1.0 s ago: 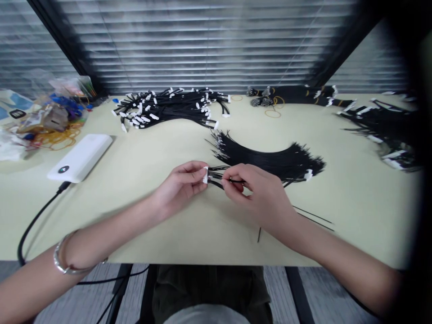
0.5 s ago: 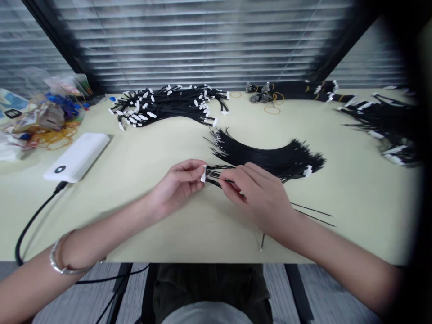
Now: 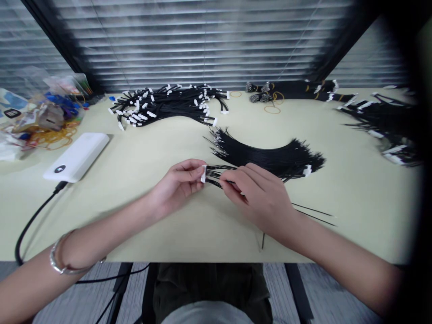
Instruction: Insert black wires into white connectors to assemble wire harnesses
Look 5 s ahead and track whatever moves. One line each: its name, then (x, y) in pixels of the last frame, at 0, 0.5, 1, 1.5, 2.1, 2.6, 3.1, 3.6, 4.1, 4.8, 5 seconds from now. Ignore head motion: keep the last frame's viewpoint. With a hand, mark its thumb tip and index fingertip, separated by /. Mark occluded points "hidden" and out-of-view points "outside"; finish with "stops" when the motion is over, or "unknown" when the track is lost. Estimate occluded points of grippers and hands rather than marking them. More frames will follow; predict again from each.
right hand: (226, 181)/(226, 186) (226, 181)/(227, 187) (227, 183)/(225, 184) (225, 186)/(223, 187) (228, 188)/(221, 187) (222, 190)/(224, 189) (226, 181)/(226, 181) (224, 179)/(222, 182) (222, 178)/(220, 182) (220, 177)/(218, 177) (224, 178)/(216, 175)

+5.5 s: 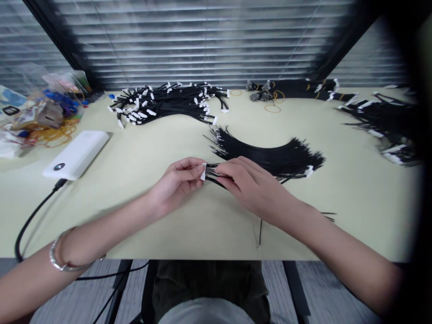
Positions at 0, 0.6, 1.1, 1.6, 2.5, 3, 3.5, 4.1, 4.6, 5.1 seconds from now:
right hand: (224, 179)/(215, 174) (229, 180)/(216, 168) (229, 180)/(219, 165) (231, 178)/(217, 168) (229, 183)/(221, 157) (229, 180)/(219, 161) (230, 180)/(219, 162) (229, 180)/(218, 163) (228, 181)/(215, 168) (256, 195)/(236, 192)

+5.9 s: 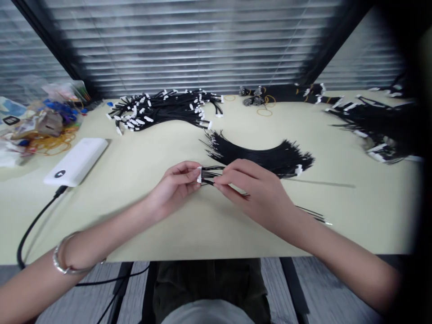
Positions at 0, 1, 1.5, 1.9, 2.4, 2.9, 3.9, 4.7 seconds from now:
white connector with attached black wires: (207, 175) (209, 178) (209, 179) (209, 179) (210, 179) (211, 180) (213, 186) (212, 185)
left hand: (200, 172)/(202, 169) (202, 174)/(204, 170) (203, 175)/(204, 171) (203, 175)/(204, 170) (203, 176)/(204, 170) (204, 178)/(205, 171) (204, 186)/(209, 181) (205, 185)/(207, 179)
right hand: (225, 186)/(221, 190) (226, 186)/(222, 188) (228, 183)/(223, 187) (229, 183)/(223, 188) (229, 183)/(225, 189) (228, 184)/(225, 190) (217, 193)/(215, 171) (237, 178)/(221, 171)

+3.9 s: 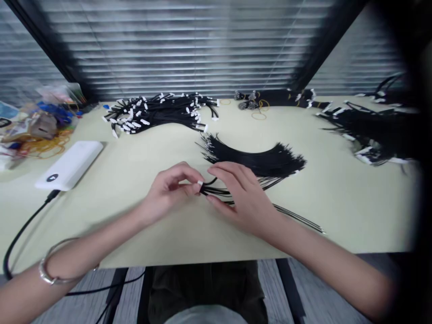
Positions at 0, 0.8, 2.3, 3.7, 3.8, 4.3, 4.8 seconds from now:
white connector with attached black wires: (209, 189) (208, 188) (202, 199) (205, 181) stops
left hand: (199, 189)/(204, 184) (201, 188)/(202, 182) (201, 209)/(194, 227) (204, 185)/(198, 196) (203, 184)/(197, 195) (205, 187)/(198, 199) (204, 186)/(206, 187)
right hand: (213, 196)/(210, 174) (232, 181)/(217, 174) (222, 205)/(218, 189) (225, 147)/(225, 149) (225, 149)/(225, 151) (224, 150)/(225, 153) (224, 146)/(221, 147)

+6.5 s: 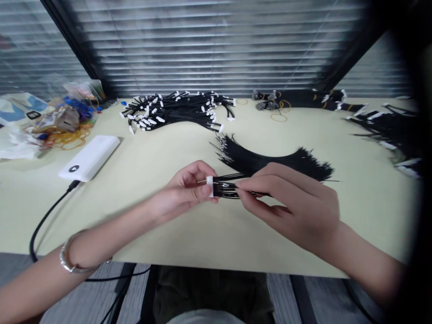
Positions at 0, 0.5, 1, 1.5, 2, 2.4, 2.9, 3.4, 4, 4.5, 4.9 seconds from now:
single black wire: (258, 193) (260, 190) (260, 191) (255, 195) (253, 195) (245, 190) (250, 190) (248, 190) (248, 187) (247, 187) (252, 190)
left hand: (217, 188)/(215, 179) (213, 192)/(212, 181) (214, 193)/(212, 181) (215, 197)/(213, 185) (216, 192)/(213, 183) stops
right hand: (246, 189)/(241, 197) (246, 189)/(244, 193) (245, 189)/(243, 192) (240, 192)/(237, 196) (239, 191)/(237, 196) (245, 195)/(233, 193) (246, 190)/(244, 196) (246, 193)/(240, 194) (246, 197)/(240, 197) (242, 196)/(238, 198) (247, 193)/(243, 197)

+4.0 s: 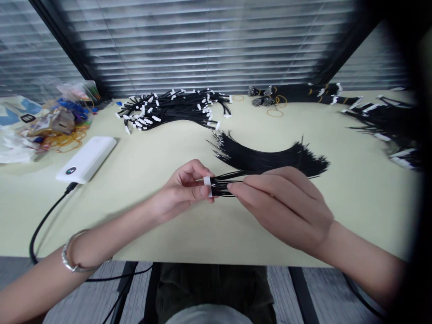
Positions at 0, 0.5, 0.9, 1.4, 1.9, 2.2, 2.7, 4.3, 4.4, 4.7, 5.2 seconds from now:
single black wire: (243, 183) (242, 183) (246, 186) (253, 183) (255, 180) (256, 181) (247, 198) hidden (254, 185) (249, 189) (248, 188)
right hand: (241, 193)/(235, 193) (237, 192)/(233, 194) (242, 188)/(238, 193) (238, 184)/(236, 189) (239, 181)/(234, 183) (243, 183)/(233, 179) (245, 188)/(231, 190) unknown

